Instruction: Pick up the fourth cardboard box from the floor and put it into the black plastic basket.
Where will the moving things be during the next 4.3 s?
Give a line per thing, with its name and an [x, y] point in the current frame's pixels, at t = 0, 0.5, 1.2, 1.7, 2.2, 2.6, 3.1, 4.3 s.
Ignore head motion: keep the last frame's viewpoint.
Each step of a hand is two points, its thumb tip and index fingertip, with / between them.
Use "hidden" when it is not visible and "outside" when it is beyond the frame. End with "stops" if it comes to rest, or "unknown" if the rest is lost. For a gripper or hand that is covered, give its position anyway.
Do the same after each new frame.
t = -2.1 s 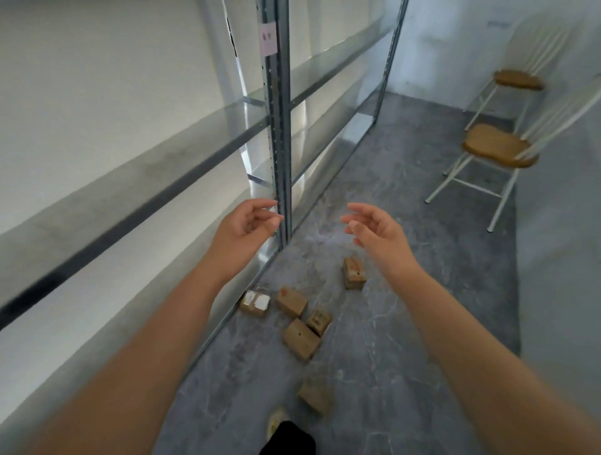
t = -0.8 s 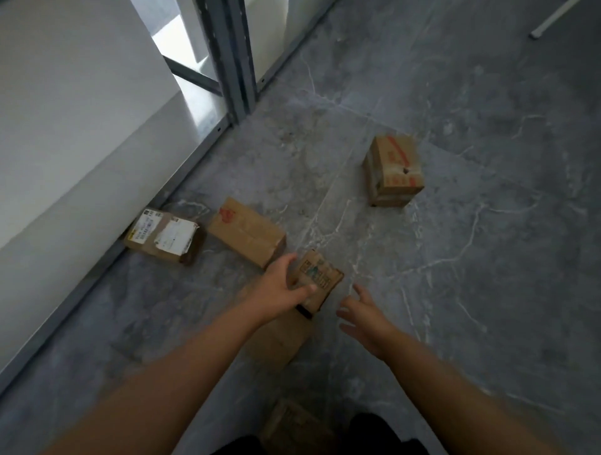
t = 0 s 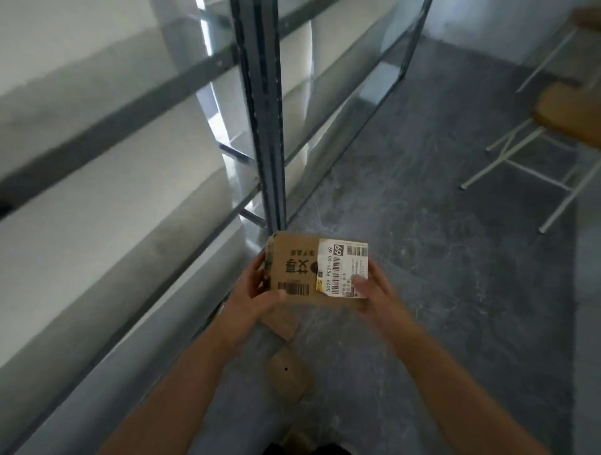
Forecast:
small cardboard box with black Chinese print: [317, 269] hidden hidden hidden hidden hidden outside outside

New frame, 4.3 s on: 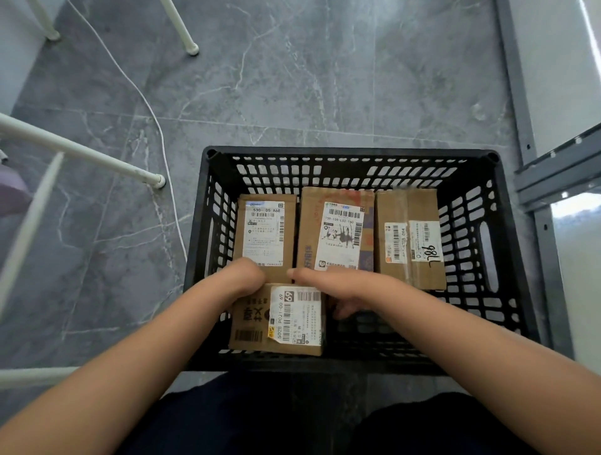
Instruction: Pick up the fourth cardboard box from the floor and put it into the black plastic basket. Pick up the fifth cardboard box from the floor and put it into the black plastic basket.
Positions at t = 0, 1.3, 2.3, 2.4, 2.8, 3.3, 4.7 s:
left hand: [259, 274]/[259, 280] [278, 265]/[255, 280] [250, 289]/[254, 276] [249, 292]/[253, 275] [302, 248]/[292, 236] unknown
right hand: [288, 270]/[308, 279] [310, 270]/[324, 274] [290, 308]/[292, 306] [290, 307]/[293, 304] [314, 267]/[310, 270] unknown

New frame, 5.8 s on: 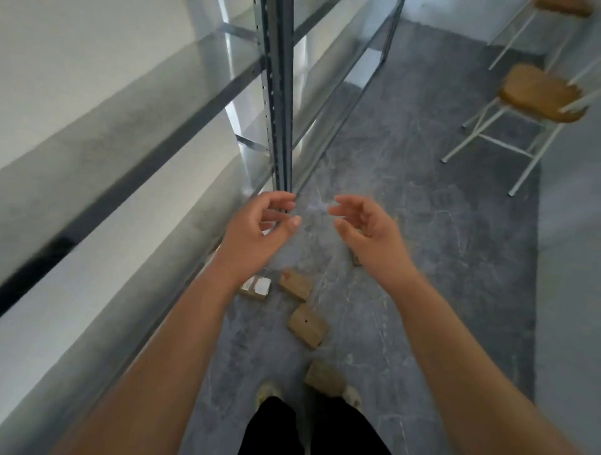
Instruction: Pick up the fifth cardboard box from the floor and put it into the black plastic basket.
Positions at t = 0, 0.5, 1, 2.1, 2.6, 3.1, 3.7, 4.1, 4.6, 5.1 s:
cardboard box with torn label and small hole: [308, 325] [308, 325] [308, 323] [360, 51] outside hidden hidden hidden hidden outside
left hand: [300, 217]/[300, 196] [307, 293]/[306, 284] [304, 315]/[296, 308] [301, 70]/[281, 72] outside unknown
right hand: [334, 221]/[334, 200] [326, 300]/[329, 290] [320, 324]/[327, 320] [401, 110]/[437, 69] outside unknown

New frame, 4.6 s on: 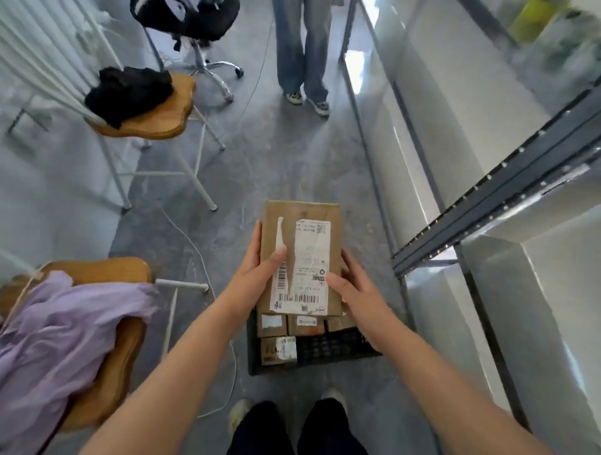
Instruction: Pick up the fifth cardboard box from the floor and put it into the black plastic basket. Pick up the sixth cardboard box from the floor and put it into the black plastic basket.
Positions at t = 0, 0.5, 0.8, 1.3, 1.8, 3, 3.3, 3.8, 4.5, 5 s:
cardboard box with torn label and small hole: [300, 258] [275, 313] [273, 312] [272, 308] [269, 303] stops
left hand: [285, 248]/[263, 215] [264, 307]/[260, 298] [263, 306]/[254, 297] [273, 309]/[256, 296] [295, 234]/[292, 218] unknown
right hand: [322, 277]/[335, 246] [284, 317]/[289, 300] [278, 317]/[284, 300] [278, 310]/[284, 295] [299, 238]/[303, 220] unknown

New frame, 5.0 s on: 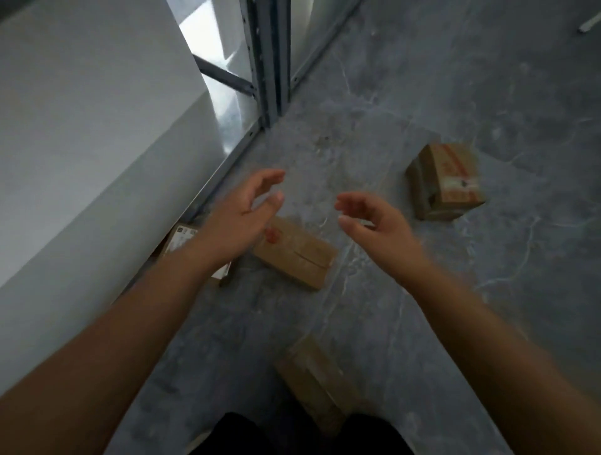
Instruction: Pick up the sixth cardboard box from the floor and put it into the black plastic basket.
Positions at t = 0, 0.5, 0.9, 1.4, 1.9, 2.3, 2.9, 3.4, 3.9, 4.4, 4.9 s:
cardboard box with red stamp and large label: [294, 251] [313, 234] hidden hidden hidden hidden hidden hidden hidden hidden hidden
left hand: [278, 192]/[285, 171] [285, 189]/[273, 219] unknown
right hand: [337, 218]/[334, 199] [352, 235]/[358, 223] unknown

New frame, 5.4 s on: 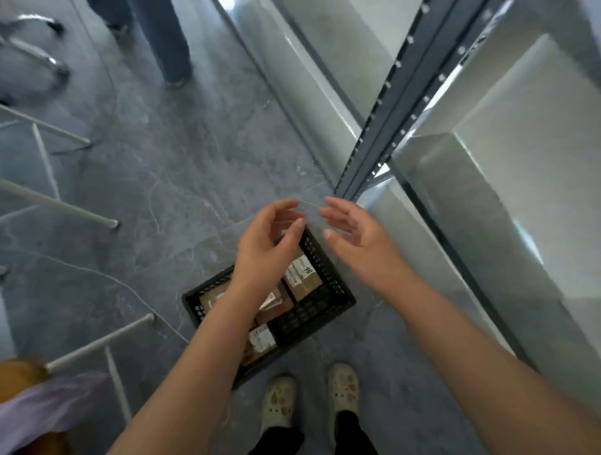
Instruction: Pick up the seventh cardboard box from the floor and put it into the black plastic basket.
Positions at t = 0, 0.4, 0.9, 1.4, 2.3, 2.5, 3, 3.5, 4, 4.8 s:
left hand: [302, 220]/[304, 202] outside unknown
right hand: [322, 233]/[323, 200] outside unknown

